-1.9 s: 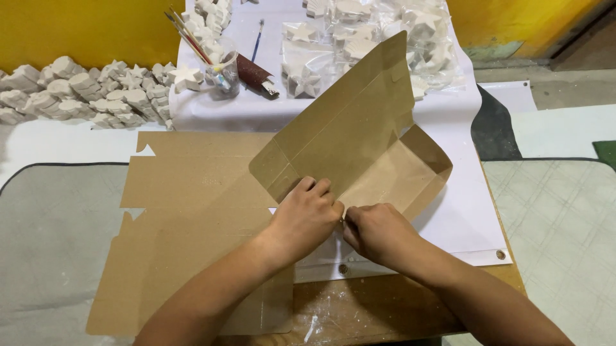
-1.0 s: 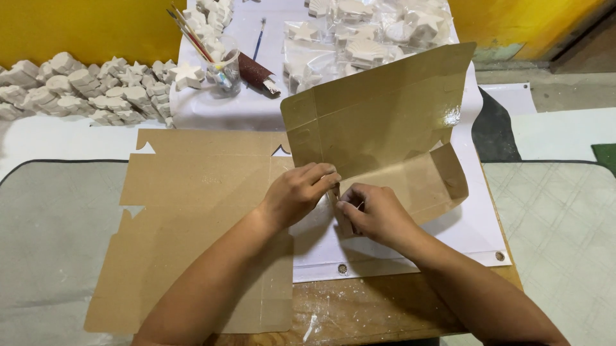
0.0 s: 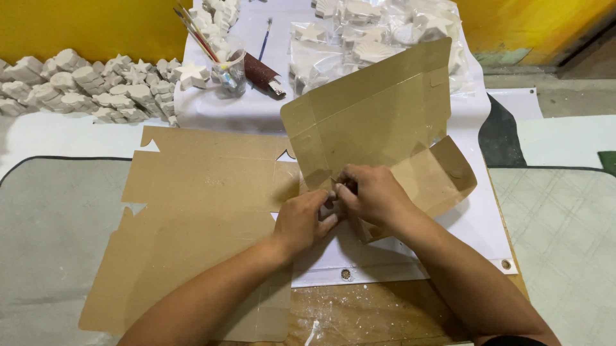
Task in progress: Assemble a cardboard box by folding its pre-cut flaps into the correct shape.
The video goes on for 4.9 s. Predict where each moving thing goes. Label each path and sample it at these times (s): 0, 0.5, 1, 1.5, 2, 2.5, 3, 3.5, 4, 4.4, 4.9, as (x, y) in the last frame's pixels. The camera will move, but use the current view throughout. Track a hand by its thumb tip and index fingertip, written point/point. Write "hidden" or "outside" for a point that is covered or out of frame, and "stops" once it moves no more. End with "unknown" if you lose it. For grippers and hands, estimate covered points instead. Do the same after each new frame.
brown cardboard box with hinged lid: (382, 149) (401, 146) (400, 147) (404, 145) (401, 145) (402, 144) (407, 148) (420, 145) (407, 165) (418, 170) (419, 173)
left hand: (335, 218)/(328, 205) (352, 218)/(342, 189) (343, 209)/(343, 199) (338, 202)/(342, 197) (342, 197)/(339, 196) (374, 255)/(332, 175) (372, 238)/(348, 175) (370, 239)/(330, 164) (364, 254)/(328, 162) (374, 254)/(353, 184) (374, 256)/(354, 187)
right hand: (340, 187)/(342, 185) (350, 174)/(353, 173) (348, 177)/(357, 180) (345, 180)/(361, 193) (347, 187)/(356, 193) (343, 180)/(352, 191) (342, 186)/(353, 197) (360, 170)/(365, 188) (374, 183)/(374, 197) (380, 195)/(378, 199) (383, 193)/(382, 194)

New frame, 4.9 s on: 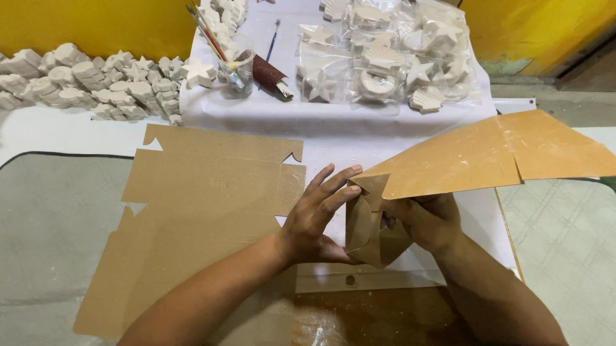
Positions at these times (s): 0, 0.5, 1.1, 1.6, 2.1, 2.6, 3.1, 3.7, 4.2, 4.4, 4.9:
brown cardboard box with hinged lid: (424, 179) (426, 174) (427, 179) (437, 181) (435, 173) (426, 173) (393, 149) (380, 117) (426, 96) (408, 102) (381, 104)
left hand: (378, 260)/(361, 191) (382, 252)/(361, 185) (380, 240)/(361, 190) (364, 215)/(366, 194) (362, 215)/(359, 196) (382, 248)/(348, 184) (307, 150)/(296, 136) (278, 122)/(298, 131) (358, 204)/(315, 134) (369, 213)/(353, 172) (335, 182)/(328, 186)
right hand: (387, 198)/(385, 199) (396, 182)/(406, 214) (401, 182)/(409, 206) (393, 185)/(417, 219) (391, 179)/(397, 181) (371, 177)/(381, 208) (404, 161)/(401, 160) (446, 125)/(454, 133) (468, 129)/(469, 137) (420, 160)/(432, 156) (423, 216)/(406, 186)

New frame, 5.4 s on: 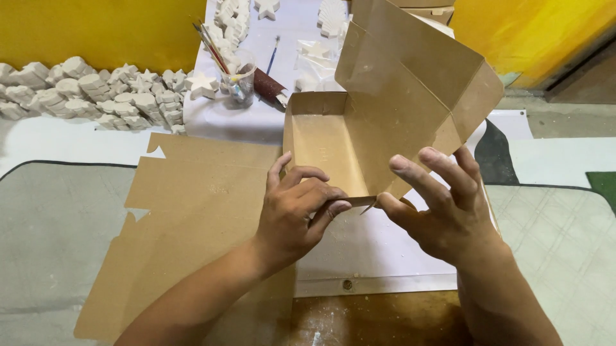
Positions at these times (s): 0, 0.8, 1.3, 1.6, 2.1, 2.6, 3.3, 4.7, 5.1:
brown cardboard box with hinged lid: (375, 120) (383, 118) (387, 117) (388, 116) (372, 117) (367, 115) (358, 109) (337, 119) (340, 118)
left hand: (348, 203)/(341, 202) (347, 205)/(355, 184) (349, 207)/(354, 189) (349, 203)/(352, 191) (349, 204)/(352, 194) (344, 201)/(347, 201) (337, 190)/(338, 183) (337, 190)/(339, 180) (339, 195)/(332, 192)
right hand: (386, 194)/(389, 202) (372, 184)/(380, 192) (373, 180)/(384, 194) (367, 183)/(378, 192) (357, 207)/(358, 194) (357, 209)/(349, 198) (370, 177)/(398, 138) (362, 181)/(380, 155) (364, 173)/(379, 147)

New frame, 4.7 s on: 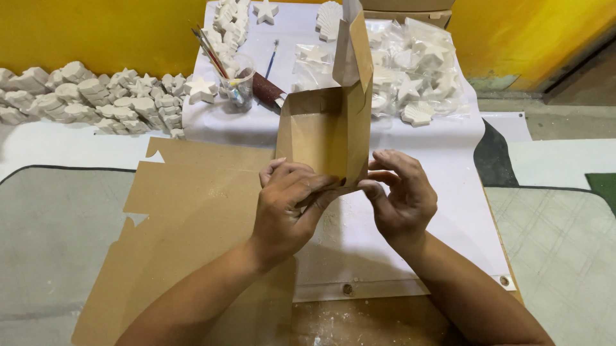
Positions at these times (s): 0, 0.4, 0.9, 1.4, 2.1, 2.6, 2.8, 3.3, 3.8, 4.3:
brown cardboard box with hinged lid: (337, 120) (339, 119) (336, 118) (324, 122) (325, 121) (329, 127) (330, 129) (339, 129) (344, 154) (346, 186)
left hand: (337, 190)/(338, 180) (339, 195)/(332, 192) (336, 192)/(325, 192) (333, 188)/(322, 191) (334, 188)/(321, 192) (339, 195)/(329, 194) (340, 196)/(329, 199) (369, 230)/(359, 203) (269, 139)/(211, 103) (243, 137)/(256, 123)
right hand: (362, 181)/(379, 155) (363, 173)/(378, 147) (356, 180)/(373, 157) (354, 178)/(365, 162) (353, 186)/(366, 175) (359, 187)/(379, 162) (357, 190)/(365, 155) (369, 191)/(392, 156) (402, 143)/(409, 132) (386, 160)/(389, 151)

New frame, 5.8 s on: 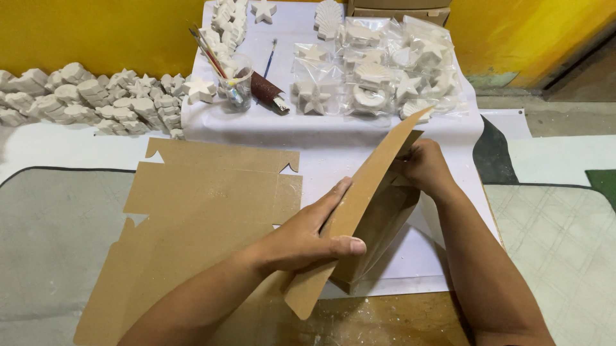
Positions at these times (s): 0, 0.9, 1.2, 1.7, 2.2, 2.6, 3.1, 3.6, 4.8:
brown cardboard box with hinged lid: (371, 213) (362, 222) (355, 221) (333, 209) (314, 215) (315, 216) (322, 221) (331, 212) (297, 200)
left hand: (364, 250)/(351, 177) (357, 203)/(342, 166) (313, 160)/(324, 161) (318, 166)/(337, 171) (313, 177)/(331, 185) (290, 183)/(308, 188) (315, 168)/(344, 174) (308, 170)/(343, 174) (286, 172)/(251, 132)
right hand: (385, 164)/(384, 155) (378, 165)/(385, 165) (393, 168)/(409, 163) (329, 236)/(320, 206) (333, 227)/(327, 212) (335, 232)/(326, 211) (335, 233)/(325, 216) (339, 247)/(322, 210) (312, 289)/(302, 236)

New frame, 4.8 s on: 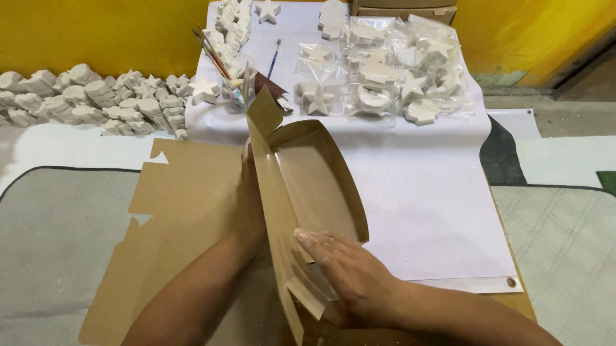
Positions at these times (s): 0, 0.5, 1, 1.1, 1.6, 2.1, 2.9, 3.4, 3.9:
brown cardboard box with hinged lid: (298, 202) (365, 155) (355, 155) (361, 156) (358, 174) (365, 170) (355, 178) (352, 185) (350, 186)
left hand: (288, 174)/(253, 134) (272, 152)/(268, 125) (304, 158)/(282, 143) (305, 156)/(283, 140) (311, 192)/(304, 161) (307, 188)/(302, 160) (297, 190)/(277, 182) (289, 192)/(260, 175) (327, 209)/(332, 199)
right hand: (313, 292)/(303, 239) (446, 175)/(440, 149) (437, 157)/(475, 122) (430, 159)/(503, 132) (351, 221)/(359, 156) (347, 219)/(361, 162) (334, 223)/(338, 189) (331, 224)/(336, 202) (336, 221)/(337, 209)

